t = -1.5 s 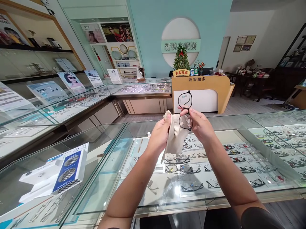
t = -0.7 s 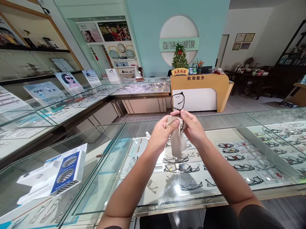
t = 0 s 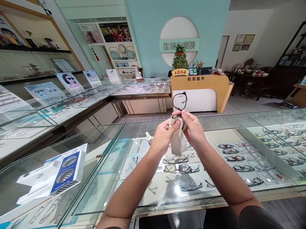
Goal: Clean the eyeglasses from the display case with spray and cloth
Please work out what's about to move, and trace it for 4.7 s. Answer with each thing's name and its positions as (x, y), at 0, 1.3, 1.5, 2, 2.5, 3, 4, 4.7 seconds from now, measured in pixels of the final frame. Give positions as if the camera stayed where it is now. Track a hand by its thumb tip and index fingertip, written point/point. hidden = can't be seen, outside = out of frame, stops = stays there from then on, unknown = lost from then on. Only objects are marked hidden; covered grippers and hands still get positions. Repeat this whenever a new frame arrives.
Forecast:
black-framed eyeglasses: (180, 111) (169, 109) (171, 108) (166, 111) (169, 110) (163, 110) (167, 109) (172, 109)
beige cleaning cloth: (177, 135) (170, 132) (171, 132) (168, 132) (169, 133) (170, 133) (167, 135) (168, 133)
left hand: (182, 121)/(183, 123) (173, 117)/(170, 121) (176, 119)/(172, 121) (169, 115)/(166, 121) (171, 116)/(169, 122) (166, 115)/(166, 121) (164, 112)/(167, 120) (175, 119)/(174, 120)
right hand: (182, 110)/(174, 116) (174, 124)/(181, 114) (176, 123)/(184, 114) (167, 131)/(175, 124) (176, 122)/(183, 118) (170, 127)/(176, 124) (171, 127)/(177, 124) (178, 122)/(173, 115)

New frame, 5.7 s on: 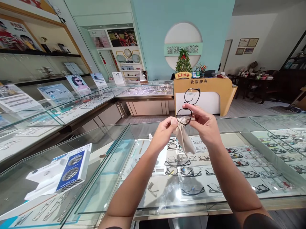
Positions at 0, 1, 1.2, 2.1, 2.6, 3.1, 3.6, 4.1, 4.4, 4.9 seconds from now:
black-framed eyeglasses: (188, 107) (177, 124) (176, 123) (140, 111) (155, 115) (170, 118) (179, 116) (182, 114) (175, 111) (171, 111)
beige cleaning cloth: (184, 137) (186, 153) (183, 150) (204, 128) (175, 141) (191, 151) (204, 151) (198, 143) (206, 148) (204, 145)
left hand: (180, 120)/(179, 126) (189, 152)/(169, 103) (188, 151)/(166, 102) (149, 125)/(126, 101) (181, 128)/(134, 106) (186, 130)/(153, 102) (168, 120)/(165, 106) (175, 124)/(167, 110) (169, 124)/(157, 107) (165, 124)/(154, 106)
right hand: (186, 121)/(184, 104) (186, 139)/(173, 127) (185, 136)/(176, 119) (212, 108)/(215, 103) (176, 135)/(170, 121) (189, 130)/(182, 120) (198, 123)/(193, 112) (198, 122)/(195, 109) (198, 127)/(191, 112) (202, 123)/(196, 110)

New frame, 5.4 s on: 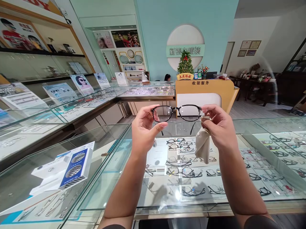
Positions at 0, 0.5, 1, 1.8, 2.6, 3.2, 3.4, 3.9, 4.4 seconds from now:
beige cleaning cloth: (203, 142) (203, 144) (205, 149) (203, 148) (204, 148) (205, 148) (205, 148) (206, 144) (205, 144)
left hand: (169, 125)/(159, 106) (168, 124)/(158, 106) (172, 125)/(160, 106) (173, 125)/(162, 107) (174, 125)/(163, 107) (175, 126)/(163, 108) (175, 125)/(163, 107) (177, 124)/(164, 108) (176, 123)/(164, 107)
right hand: (201, 120)/(199, 110) (200, 118)/(199, 113) (197, 124)/(196, 105) (198, 124)/(198, 108) (195, 124)/(197, 108) (191, 125)/(196, 109) (191, 124)/(196, 108) (191, 122)/(193, 106) (190, 122)/(191, 107)

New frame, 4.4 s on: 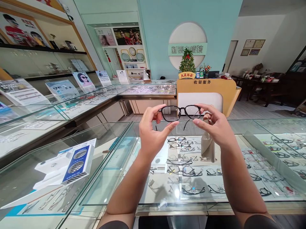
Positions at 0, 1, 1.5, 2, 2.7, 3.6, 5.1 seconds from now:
left hand: (179, 122)/(166, 106) (175, 117)/(159, 101) (174, 116)/(157, 102) (177, 120)/(159, 107) (173, 118)/(156, 102) (179, 122)/(159, 106) (176, 120)/(162, 103)
right hand: (193, 121)/(193, 106) (189, 119)/(194, 103) (188, 119)/(197, 101) (204, 108)/(195, 106) (205, 109)/(198, 107) (210, 108)/(197, 107) (206, 113)/(194, 117)

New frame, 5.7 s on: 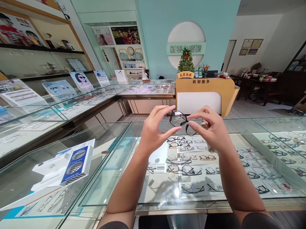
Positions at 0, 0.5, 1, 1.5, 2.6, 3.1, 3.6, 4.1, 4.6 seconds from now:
black-framed eyeglasses: (185, 122) (186, 128) (189, 122) (184, 115) (185, 146) (181, 152) stops
beige cleaning cloth: (209, 141) (208, 150) (202, 145) (202, 149) (204, 144) (203, 141) (200, 141) (182, 138) (179, 130)
left hand: (181, 128)/(177, 107) (183, 136)/(179, 110) (178, 121)/(172, 114) (186, 120)/(183, 125) (180, 148)/(182, 151) (180, 151)/(181, 151) (200, 129)/(202, 138) (185, 118)/(186, 125) (182, 120)/(177, 116)
right hand: (190, 122)/(187, 120) (188, 129)/(189, 133) (189, 122)/(190, 124) (185, 121)/(184, 122) (196, 121)/(194, 119) (200, 113)/(194, 119) (216, 108)/(201, 115) (189, 129)/(186, 125) (185, 130)/(181, 116)

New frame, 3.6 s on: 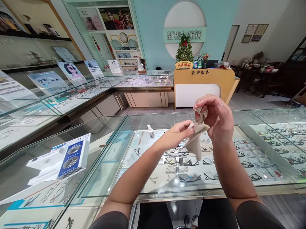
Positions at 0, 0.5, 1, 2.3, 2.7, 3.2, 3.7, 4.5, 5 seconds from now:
beige cleaning cloth: (197, 135) (176, 132) (174, 124) (178, 113) (174, 110) (198, 127) (217, 157) (201, 134) (191, 130)
dark eyeglasses with thin metal temples: (176, 139) (176, 139) (176, 139) (176, 139) (176, 139) (178, 136) (179, 135) (179, 111) (174, 108)
left hand: (196, 123)/(198, 131) (180, 110)/(181, 118) (177, 113)/(172, 108) (175, 115)/(178, 109) (176, 121)/(183, 115) (181, 127)/(182, 130) (179, 139)/(177, 135) (178, 111)/(176, 114) (174, 111)/(173, 112)
right hand: (214, 99)/(197, 108) (184, 123)/(180, 119) (180, 124)/(176, 108) (178, 116)/(178, 109) (181, 116)/(175, 103) (188, 109)/(199, 121) (210, 138)/(224, 153) (187, 119)/(187, 121) (175, 116)/(177, 119)

